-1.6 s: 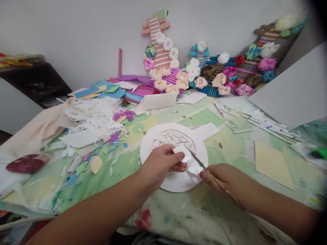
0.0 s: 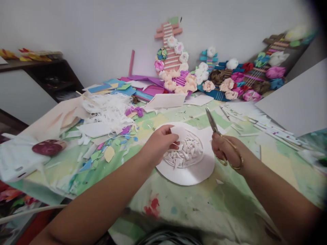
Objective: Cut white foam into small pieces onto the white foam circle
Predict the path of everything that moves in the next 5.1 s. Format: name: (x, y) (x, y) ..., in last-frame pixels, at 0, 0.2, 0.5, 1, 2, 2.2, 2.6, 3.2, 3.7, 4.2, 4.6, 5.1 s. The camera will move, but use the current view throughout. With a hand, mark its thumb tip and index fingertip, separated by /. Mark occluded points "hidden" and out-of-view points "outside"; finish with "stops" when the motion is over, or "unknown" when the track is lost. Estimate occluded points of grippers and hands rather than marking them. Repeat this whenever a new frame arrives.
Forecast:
gold-handled scissors: (218, 134) (208, 142) (207, 146) (201, 153) (202, 156) (202, 155) (202, 155) (203, 154) (205, 152) (197, 125) (200, 130) (218, 136)
small white foam piece: (184, 137) (183, 133) (189, 141) (190, 147) (191, 153) (190, 152) (190, 152) (190, 152) (187, 147) (172, 129) (173, 131) (180, 136)
left hand: (180, 137)/(180, 131) (184, 140)/(186, 138) (190, 142)/(191, 143) (193, 149)/(192, 153) (193, 153)/(190, 156) (192, 154)/(190, 156) (192, 153)/(189, 155) (193, 154)/(191, 158) (188, 151)/(188, 151) (175, 132)/(173, 126) (176, 134)/(176, 127) (179, 138)/(180, 133)
right hand: (212, 138)/(217, 153) (200, 145)/(203, 152) (198, 153)/(202, 152) (193, 160)/(200, 158) (194, 163)/(207, 168) (194, 163)/(208, 169) (194, 164)/(209, 169) (196, 162)/(209, 167) (197, 159)/(212, 165) (195, 132)/(200, 133) (197, 137)/(201, 138) (209, 142)/(214, 147)

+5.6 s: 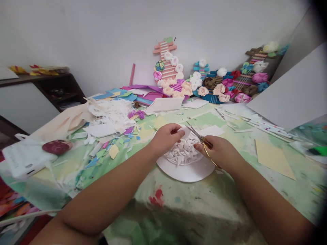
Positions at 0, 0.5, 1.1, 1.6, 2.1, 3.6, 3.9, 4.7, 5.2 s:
gold-handled scissors: (202, 140) (200, 145) (200, 146) (201, 150) (203, 151) stops
small white foam piece: (184, 131) (185, 133) (184, 134) (186, 141) (190, 145) (192, 149) stops
left hand: (184, 132)/(184, 132) (187, 131)/(185, 133) (186, 134)/(186, 124) (194, 152)/(197, 134) (196, 160)/(199, 136) (198, 164)/(206, 140) (198, 165)/(205, 141) (198, 168)/(207, 143) (199, 166)/(207, 143)
right hand: (196, 146)/(207, 152) (193, 148)/(208, 156) (193, 152)/(207, 159) (197, 160)/(206, 163) (202, 164)/(202, 165) (207, 163)/(208, 168) (204, 165)/(209, 167) (205, 166)/(204, 167) (203, 163)/(199, 165)

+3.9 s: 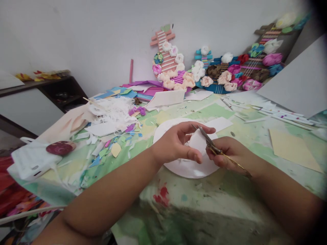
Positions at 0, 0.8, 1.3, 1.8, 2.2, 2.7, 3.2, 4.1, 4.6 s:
gold-handled scissors: (211, 146) (211, 147) (211, 146) (210, 146) (209, 143) (207, 140) (220, 128) (222, 127) (211, 140)
small white foam piece: (198, 143) (199, 144) (199, 144) (199, 143) (198, 140) (195, 163) (195, 163) (192, 140) (190, 127)
left hand: (206, 160)/(213, 132) (206, 164)/(215, 135) (207, 162)/(215, 136) (208, 157)/(213, 135) (206, 148)/(210, 133) (203, 138)/(205, 136) (185, 132)/(189, 126) (200, 170)/(196, 161) (191, 127)/(190, 114)
right hand: (213, 160)/(218, 162) (214, 161)/(213, 162) (211, 158)/(207, 161) (210, 158)/(212, 161) (209, 156)/(211, 160) (204, 152)/(209, 156) (215, 131)/(214, 142) (216, 129)/(216, 141) (202, 149)/(210, 147)

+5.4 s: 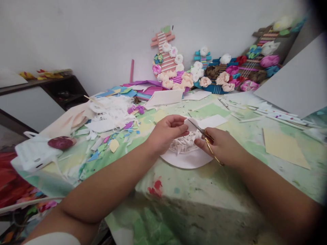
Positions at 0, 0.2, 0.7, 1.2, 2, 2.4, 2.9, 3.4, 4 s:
gold-handled scissors: (205, 135) (206, 135) (205, 135) (205, 135) (203, 140) (201, 138) (203, 143) (204, 146) (205, 149)
small white foam piece: (191, 125) (191, 125) (190, 126) (189, 127) (190, 131) (189, 130) (191, 135) (192, 139) (193, 141)
left hand: (188, 127)/(187, 120) (189, 128)/(188, 115) (191, 129)/(193, 129) (193, 134)/(196, 122) (193, 142)/(198, 125) (194, 138)/(199, 124) (192, 146)/(199, 129) (193, 153)/(201, 135) (192, 156)/(202, 136)
right hand: (196, 140)/(207, 143) (196, 140)/(209, 146) (196, 142)/(211, 147) (197, 143)/(210, 148) (204, 148)/(204, 156) (205, 146)/(199, 155) (202, 155)/(204, 158) (205, 157)/(203, 160) (210, 158)/(204, 161)

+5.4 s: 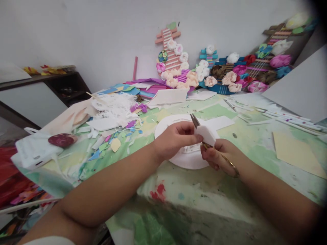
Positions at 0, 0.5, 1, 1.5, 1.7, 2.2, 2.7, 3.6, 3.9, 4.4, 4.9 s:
gold-handled scissors: (206, 144) (206, 138) (217, 128) (217, 128) (217, 132) (213, 135) (211, 137) (210, 141) (210, 144) (210, 145) (210, 148)
small white foam piece: (206, 135) (198, 125) (189, 124) (195, 116) (192, 117) (197, 125) (199, 128) (200, 130) (200, 133) (201, 136) (200, 139)
left hand: (203, 139)/(202, 135) (195, 127)/(193, 133) (187, 126)/(186, 129) (193, 117)/(195, 117) (190, 120)/(189, 120) (195, 126)/(192, 126) (197, 130)/(196, 133) (201, 137)/(204, 117) (203, 140)/(207, 125) (202, 143)/(208, 126) (200, 145)/(207, 129)
right hand: (203, 152)/(206, 159) (202, 141)/(207, 156) (213, 132)/(213, 144) (212, 130)/(212, 143) (208, 134)/(213, 145) (203, 142)/(211, 143) (203, 143)/(216, 151) (206, 148)/(207, 158) (206, 152)/(207, 161) (213, 152)/(206, 160) (212, 156)/(207, 163)

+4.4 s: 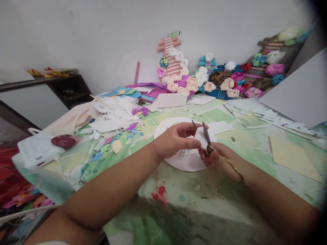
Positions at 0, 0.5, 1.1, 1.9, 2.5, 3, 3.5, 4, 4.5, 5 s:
gold-handled scissors: (210, 148) (209, 150) (210, 150) (209, 150) (203, 147) (202, 144) (202, 143) (208, 136) (223, 130) hidden
small white foam piece: (201, 138) (200, 141) (201, 142) (201, 141) (198, 138) (189, 139) (178, 156) (162, 164) (162, 164) (163, 162)
left hand: (202, 145)/(208, 129) (201, 146)/(207, 132) (200, 146)/(208, 134) (201, 144)/(209, 133) (201, 141)/(206, 136) (194, 125)/(198, 127) (183, 119)/(188, 124) (184, 130)/(194, 121) (171, 149)/(169, 145) (168, 168)/(167, 160)
right hand: (212, 154)/(206, 162) (212, 157)/(207, 164) (210, 160)/(207, 165) (212, 155)/(202, 164) (202, 153)/(205, 165) (200, 150)/(206, 164) (200, 146)/(207, 164) (209, 136)/(211, 157) (224, 128)/(220, 147) unknown

